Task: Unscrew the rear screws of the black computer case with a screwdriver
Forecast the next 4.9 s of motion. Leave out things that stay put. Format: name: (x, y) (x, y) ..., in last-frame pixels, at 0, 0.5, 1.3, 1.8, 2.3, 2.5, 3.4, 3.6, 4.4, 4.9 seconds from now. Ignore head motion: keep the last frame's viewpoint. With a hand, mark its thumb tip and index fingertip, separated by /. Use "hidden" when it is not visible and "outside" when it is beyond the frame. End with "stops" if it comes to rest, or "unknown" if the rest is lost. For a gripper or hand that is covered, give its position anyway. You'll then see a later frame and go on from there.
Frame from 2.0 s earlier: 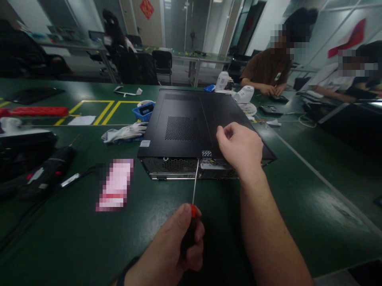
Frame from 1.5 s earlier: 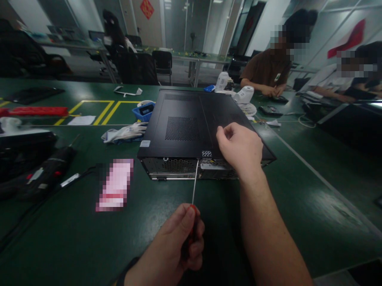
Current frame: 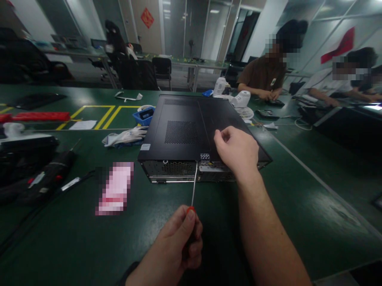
left hand: (196, 208)/(197, 227) (197, 209)/(196, 228) (194, 205)/(207, 221) (199, 210)/(201, 225) (197, 207)/(208, 221) (205, 216)/(203, 227) (201, 213)/(201, 226) (197, 210)/(204, 220) (201, 214)/(200, 225) (195, 208)/(202, 223)

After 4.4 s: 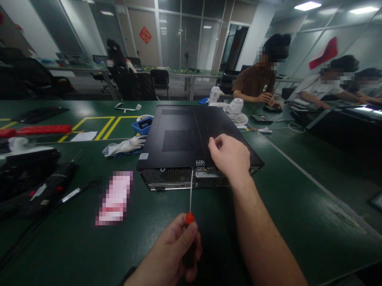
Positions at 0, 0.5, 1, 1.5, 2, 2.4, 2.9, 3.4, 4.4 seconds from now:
left hand: (197, 219)/(197, 230) (191, 213)/(199, 228) (190, 211)/(196, 225) (190, 212)/(193, 226) (190, 212)/(192, 228) (188, 210)/(193, 226) stops

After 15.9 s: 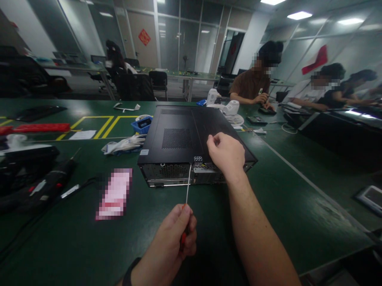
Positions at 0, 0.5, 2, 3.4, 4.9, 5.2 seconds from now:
orange and black screwdriver: (186, 207) (187, 207) (185, 205) (189, 206) (193, 211) (200, 209)
left hand: (189, 202)/(193, 219) (189, 202)/(192, 216) (186, 201)/(189, 215) (187, 198)/(197, 211) (194, 198)/(205, 217) (187, 194)/(194, 203)
right hand: (211, 137)/(213, 145) (211, 137)/(212, 144) (210, 137)/(212, 145) (211, 136)/(213, 145) (188, 245)/(193, 233) (207, 245)/(203, 233)

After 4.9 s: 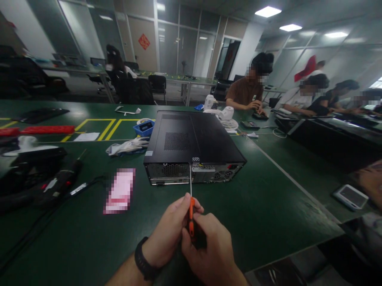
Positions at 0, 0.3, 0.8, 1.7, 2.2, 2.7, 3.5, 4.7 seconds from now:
orange and black screwdriver: (192, 202) (198, 199) (203, 197) stops
left hand: (193, 191)/(202, 208) (187, 188)/(192, 196) (188, 167)/(188, 154) stops
right hand: (188, 229)/(192, 218) (203, 227)/(200, 217) (215, 227)/(204, 209) (206, 218)/(215, 205) (211, 213)/(213, 204) (208, 216)/(213, 205) (210, 214)/(213, 206) (209, 216)/(210, 208)

